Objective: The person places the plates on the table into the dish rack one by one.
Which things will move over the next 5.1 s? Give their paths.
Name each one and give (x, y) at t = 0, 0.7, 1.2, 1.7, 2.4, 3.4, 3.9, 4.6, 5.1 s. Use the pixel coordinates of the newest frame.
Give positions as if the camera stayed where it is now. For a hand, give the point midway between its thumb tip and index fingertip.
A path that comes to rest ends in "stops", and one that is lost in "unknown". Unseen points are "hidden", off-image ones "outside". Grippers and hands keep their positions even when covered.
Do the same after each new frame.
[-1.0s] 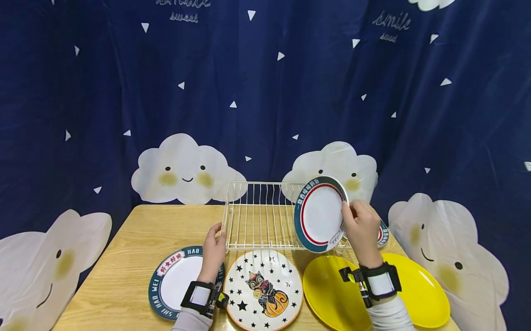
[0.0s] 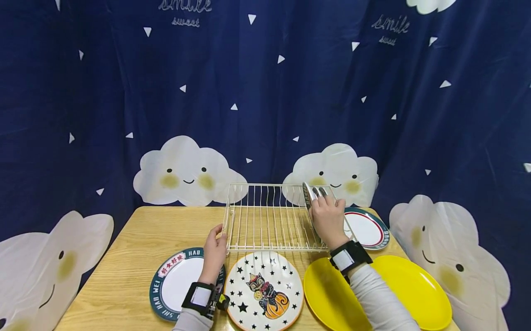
teal-rimmed plate with HAO SHI HAO WEI lettering: (185, 284) (185, 284) (185, 284) (185, 284) (185, 284) (185, 284) (185, 281) (185, 278) (175, 266)
left hand: (226, 228) (226, 228) (226, 229) (226, 229) (226, 227) (213, 265) unknown
right hand: (319, 204) (319, 215) (322, 227) (336, 235) (352, 233) stops

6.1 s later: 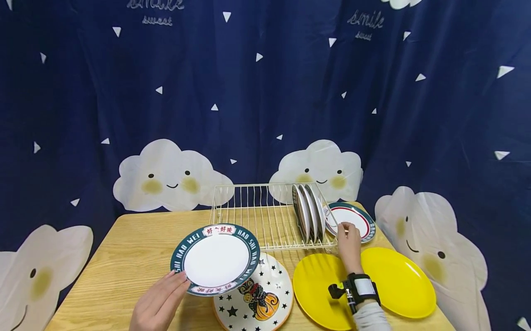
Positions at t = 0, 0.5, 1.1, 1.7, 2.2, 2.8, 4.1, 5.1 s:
teal-rimmed plate with HAO SHI HAO WEI lettering: (216, 259) (244, 271) (249, 272) (277, 277) (284, 281) (283, 283) (293, 213) (286, 211)
left hand: (191, 289) (219, 301) (220, 294) (213, 269) (208, 232) stops
right hand: (343, 225) (296, 244) (287, 263) (310, 255) (317, 259) (315, 260) (320, 213) (297, 206)

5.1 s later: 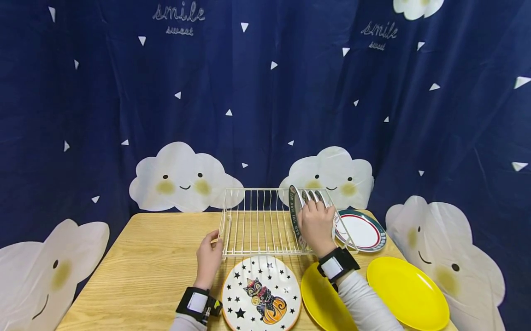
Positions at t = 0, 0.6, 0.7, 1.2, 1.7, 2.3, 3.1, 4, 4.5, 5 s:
Halloween plate with cat, pumpkin and stars: (261, 295) (261, 295) (261, 295) (261, 295) (261, 295) (261, 295) (261, 295) (271, 287) (268, 288) (271, 292)
left hand: (222, 234) (222, 234) (223, 234) (222, 234) (222, 233) (222, 233) (222, 245) (232, 282) (233, 290) (235, 295)
right hand: (308, 210) (306, 223) (305, 225) (303, 234) (316, 244) (348, 228) (348, 231) stops

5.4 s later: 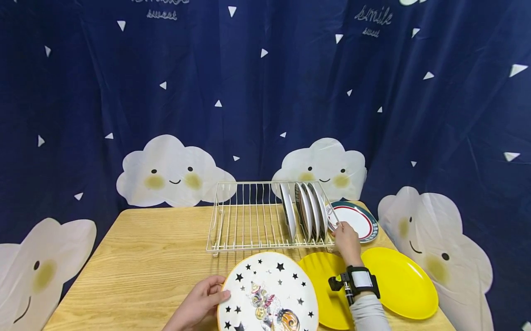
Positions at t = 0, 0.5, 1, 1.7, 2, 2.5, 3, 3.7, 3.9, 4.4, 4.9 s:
Halloween plate with cat, pumpkin and stars: (268, 300) (268, 288) (260, 275) (263, 276) (272, 273) (278, 277) (278, 276) (279, 201) (277, 192) (269, 196) (272, 202)
left hand: (234, 288) (231, 278) (226, 270) (227, 270) (214, 257) (206, 227) (212, 229) stops
right hand: (340, 226) (343, 217) (306, 250) (295, 264) (304, 259) (310, 264) (310, 262) (306, 198) (299, 194) (278, 199) (278, 204)

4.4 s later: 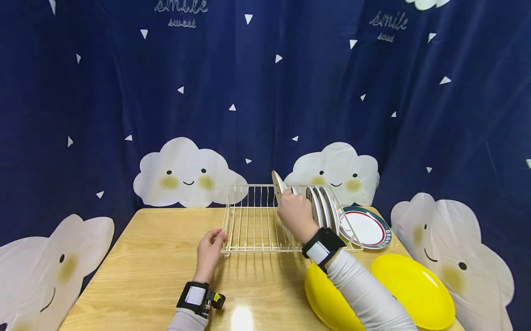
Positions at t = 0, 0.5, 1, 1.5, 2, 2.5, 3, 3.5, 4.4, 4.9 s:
Halloween plate with cat, pumpkin and stars: (281, 198) (282, 204) (283, 206) (282, 208) (275, 211) (279, 212) (282, 206) stops
right hand: (290, 201) (290, 206) (290, 207) (287, 211) (282, 217) (284, 230) (295, 252) (335, 268) (384, 311) (378, 318)

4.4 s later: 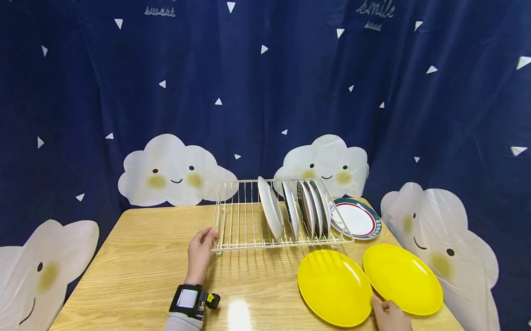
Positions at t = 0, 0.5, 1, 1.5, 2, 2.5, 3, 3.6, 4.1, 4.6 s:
yellow plate: (335, 288) (336, 288) (336, 288) (338, 294) (332, 296) (324, 297) (308, 287) (285, 253) (271, 208) (252, 194)
right hand: (376, 301) (370, 309) (371, 306) (378, 296) (371, 294) (362, 289) (346, 271) (322, 227) (299, 185) (263, 169)

